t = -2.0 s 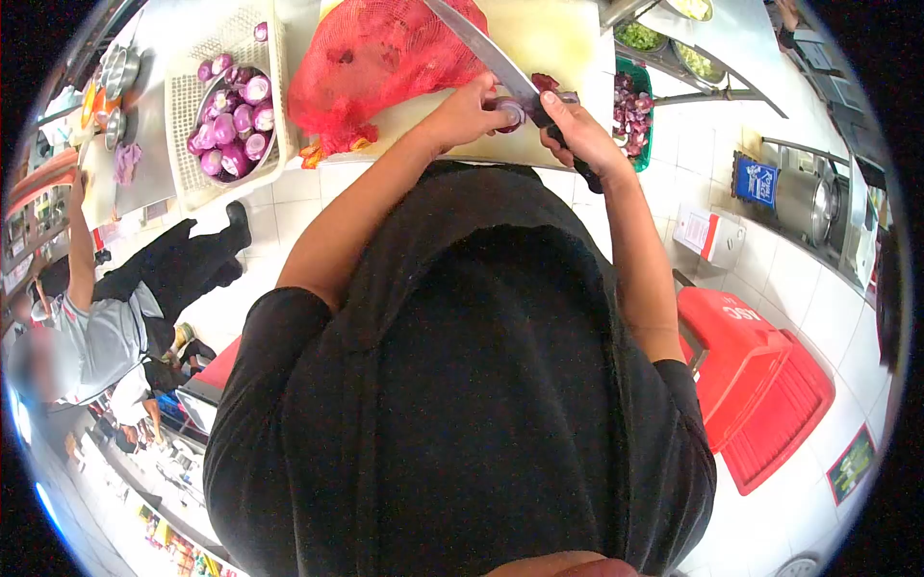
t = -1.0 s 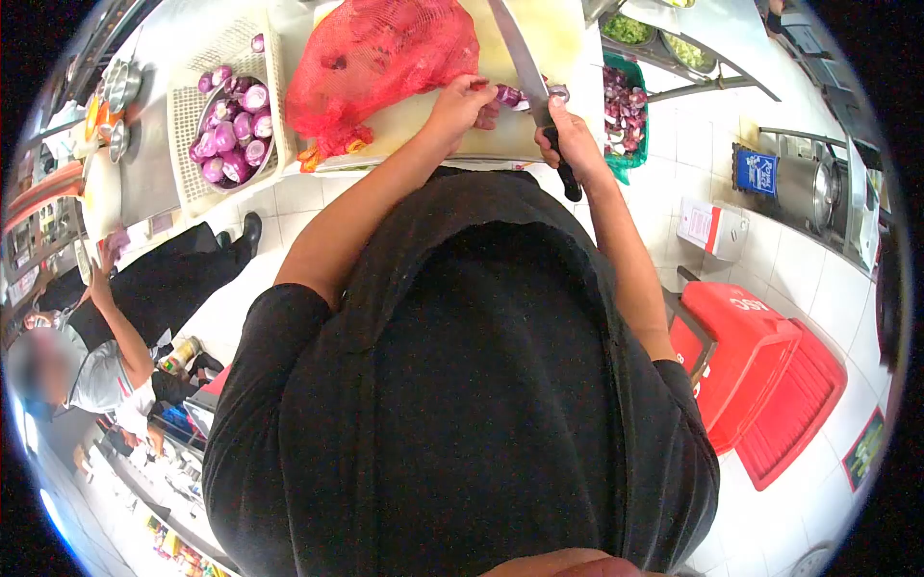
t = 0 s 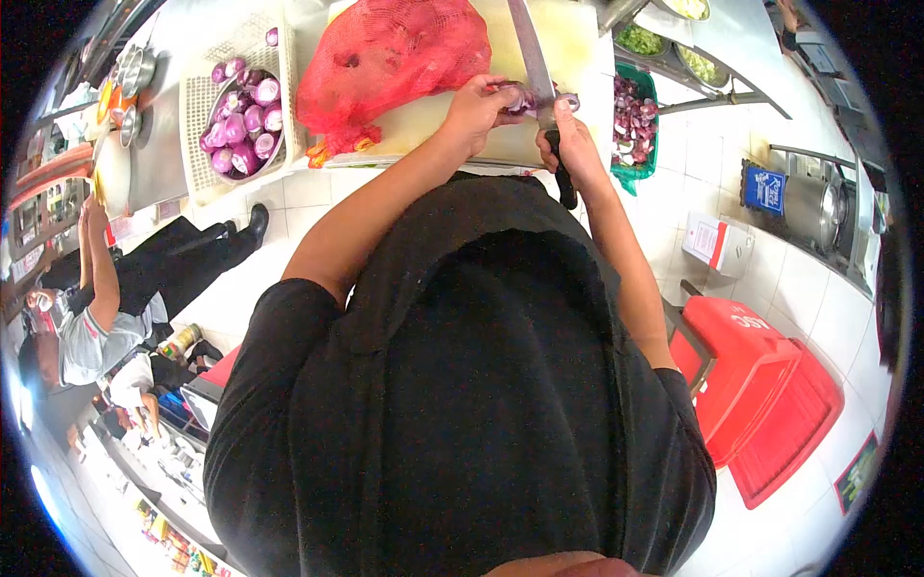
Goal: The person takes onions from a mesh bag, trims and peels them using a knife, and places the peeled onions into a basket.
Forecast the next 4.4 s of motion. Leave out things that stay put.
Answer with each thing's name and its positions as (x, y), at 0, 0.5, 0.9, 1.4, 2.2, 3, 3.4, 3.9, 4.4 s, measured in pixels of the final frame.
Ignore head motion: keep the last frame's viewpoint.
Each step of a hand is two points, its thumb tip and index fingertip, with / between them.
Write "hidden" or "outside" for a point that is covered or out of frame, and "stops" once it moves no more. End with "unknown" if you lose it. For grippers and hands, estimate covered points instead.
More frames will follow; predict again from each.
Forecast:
long kitchen knife with black handle: (543, 95) (532, 88) (537, 86) (536, 90) (532, 94) (571, 124) (556, 173) (575, 164) (563, 187)
red onion: (514, 98) (508, 92) (513, 100) (507, 107) (510, 111) (482, 103) (458, 111) (448, 101) (439, 109)
left hand: (517, 90)/(506, 82) (514, 86)/(501, 76) (512, 94)/(504, 84) (516, 102)/(510, 87) (521, 107)/(518, 95) (490, 107)/(482, 87) (463, 110)/(458, 96) (452, 98)/(447, 81) (442, 108)/(439, 89)
right hand: (561, 100)/(547, 142) (546, 98)/(529, 88) (546, 95)/(540, 130) (545, 97)/(535, 130) (554, 97)/(556, 146) (592, 139)/(585, 158) (574, 184)/(573, 204) (593, 171)/(581, 188) (586, 204)/(581, 221)

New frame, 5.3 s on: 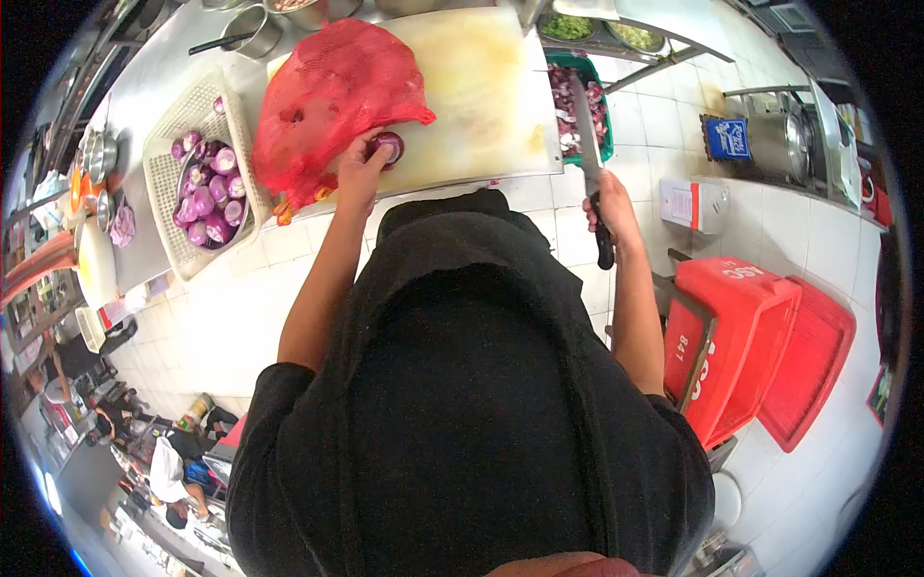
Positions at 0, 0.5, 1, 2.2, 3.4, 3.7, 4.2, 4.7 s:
long kitchen knife with black handle: (591, 162) (584, 166) (483, 151) (486, 124) (490, 124) (491, 125) (507, 127) (582, 161)
red onion: (385, 147) (356, 156) (167, 193) hidden hidden hidden hidden hidden
left hand: (390, 146)/(384, 131) (358, 154)/(354, 136) (171, 188)/(161, 184) (291, 392)/(295, 398) (285, 156)/(282, 137) (320, 108)/(316, 90) (342, 95)/(329, 75) (331, 109)/(299, 96)
right hand: (604, 169)/(591, 183) (598, 182)/(583, 196) (503, 169)/(504, 185) (486, 156)/(508, 143) (494, 157)/(512, 148) (498, 158)/(514, 149) (512, 163)/(516, 154) (575, 191)/(579, 189)

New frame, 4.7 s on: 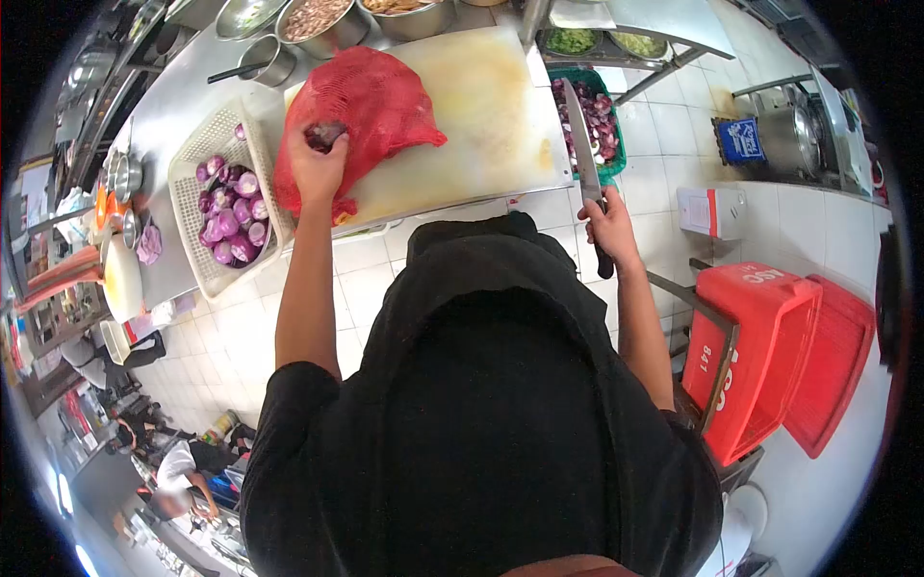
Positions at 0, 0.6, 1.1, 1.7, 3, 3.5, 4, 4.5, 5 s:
long kitchen knife with black handle: (588, 173) (581, 178) (521, 168) (509, 158) (503, 159) (512, 159) (506, 162) (494, 151) (482, 138)
red onion: (323, 137) (459, 148) (476, 138) (472, 138) (459, 139) stops
left hand: (344, 135)/(314, 124) (468, 160)/(453, 136) (483, 145)/(478, 128) (483, 141)/(475, 127) (457, 138)/(456, 135) (463, 136)/(456, 130) (467, 142)/(456, 127) stops
right hand: (583, 203)/(587, 202) (584, 207)/(586, 202) (544, 214)/(536, 164) (542, 206)/(524, 158) (524, 191)/(512, 147) (539, 202)/(526, 156) (540, 209)/(521, 163) (527, 203)/(509, 157) (505, 183)/(492, 139)

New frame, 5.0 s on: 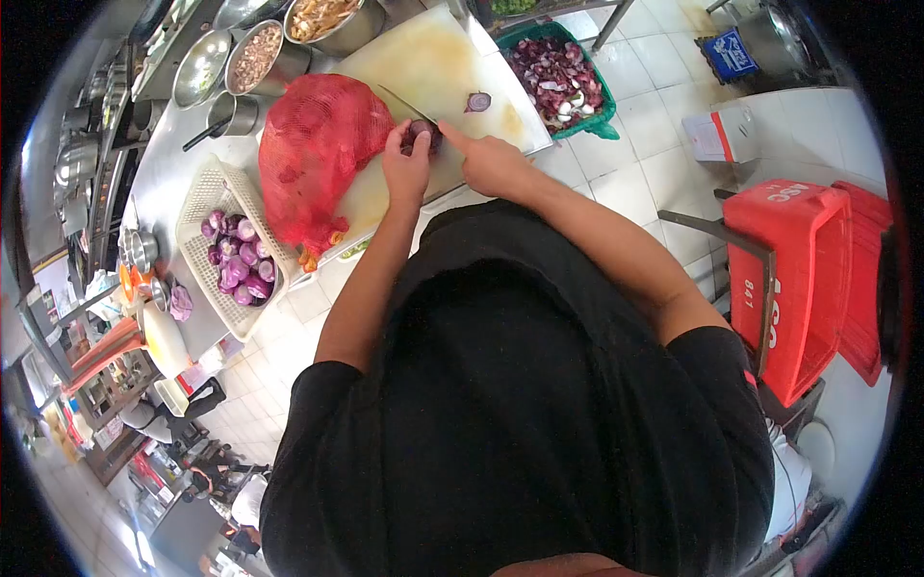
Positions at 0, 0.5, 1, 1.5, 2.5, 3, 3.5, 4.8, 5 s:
long kitchen knife with black handle: (435, 125) (450, 133) (470, 126) (462, 125) (454, 110) (452, 108) (424, 103) stops
red onion: (422, 138) (419, 138) (404, 134) (424, 129) (407, 123) (386, 129) (405, 125) (423, 142) (428, 147)
left hand: (424, 131)/(408, 119) (413, 132)/(405, 124) (384, 139)/(388, 120) (416, 132)/(408, 117) (392, 131)/(397, 110) (360, 130)/(381, 109) (379, 129)/(407, 112) (439, 149)/(424, 121) (441, 153)/(427, 123)
right hand: (472, 162)/(446, 123) (479, 160)/(456, 121) (487, 150)/(472, 124) (476, 123)/(477, 151) (462, 96)/(468, 137) (462, 100)/(455, 126) (445, 112)/(417, 96) (429, 86)/(444, 138) (433, 87)/(451, 136)

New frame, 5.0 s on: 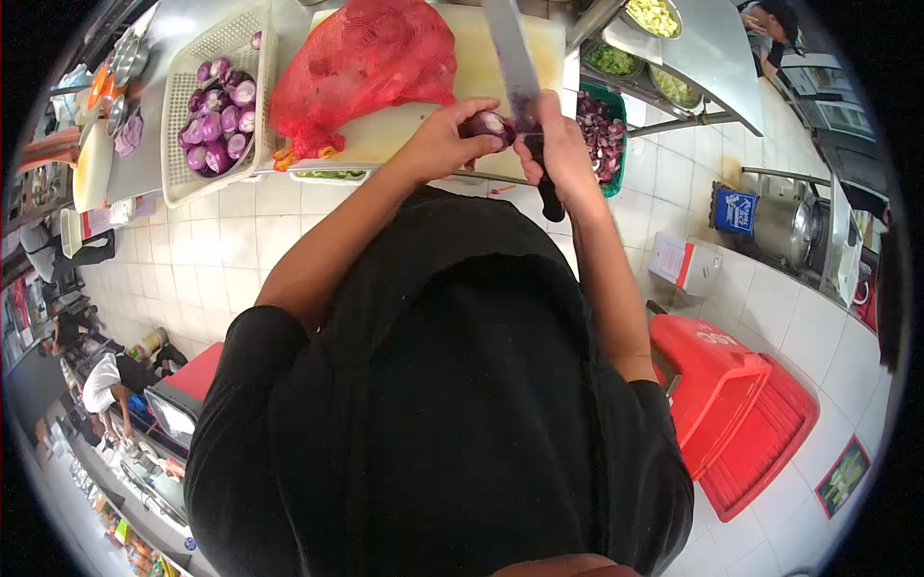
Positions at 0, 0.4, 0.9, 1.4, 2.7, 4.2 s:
long kitchen knife with black handle: (525, 101) (521, 105) (525, 106) (510, 106) (503, 102) (521, 106)
red onion: (488, 130) (488, 115) (488, 112) (478, 113) (478, 122) (471, 117)
left hand: (499, 144)/(499, 110) (497, 127)/(498, 94) (489, 114)/(495, 91) (484, 119)/(489, 94) (475, 120)/(480, 100) (461, 113)/(471, 101)
right hand: (547, 91)/(521, 137) (545, 105)/(523, 151) (547, 111)/(516, 134) (532, 115)/(512, 150) (526, 103)/(510, 139) (540, 106)/(510, 146)

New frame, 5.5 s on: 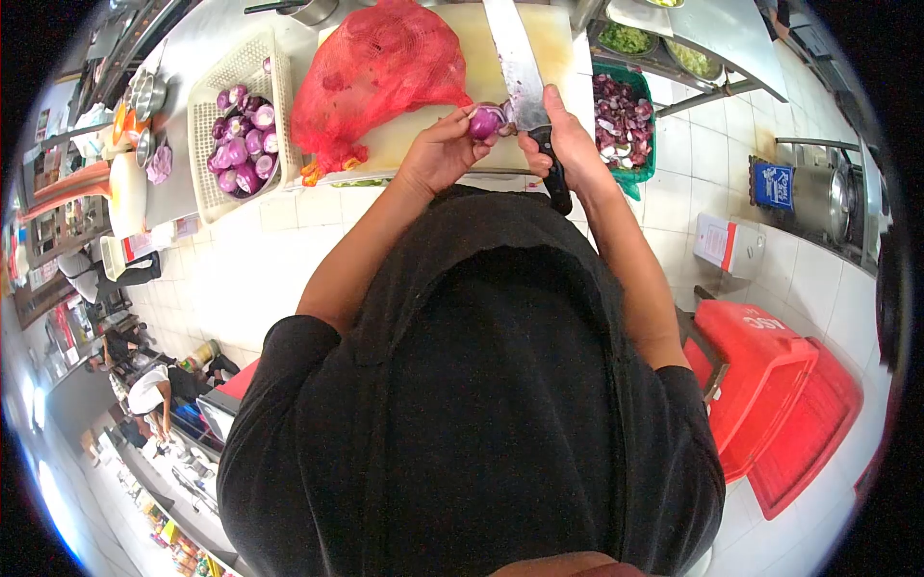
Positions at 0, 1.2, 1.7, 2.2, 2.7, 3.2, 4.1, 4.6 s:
long kitchen knife with black handle: (530, 104) (508, 96) (496, 105) (494, 109) (526, 94) (490, 102) (560, 100) (542, 175)
red onion: (485, 123) (492, 120) (490, 120) (486, 128) (492, 119) (485, 119) (453, 118) (437, 121)
left hand: (463, 117)/(489, 105) (473, 114)/(478, 103) (486, 115)/(487, 104) (489, 125)/(490, 116) (489, 115)/(486, 100) (491, 112)/(491, 104) (458, 116)/(450, 100) (436, 118)/(432, 105)
right hand: (552, 83)/(530, 134) (520, 96)/(523, 142) (514, 111)/(506, 127) (510, 117)/(504, 122) (530, 91)/(528, 122) (504, 108)/(504, 106) (568, 101)/(564, 118) (564, 188)/(562, 202)

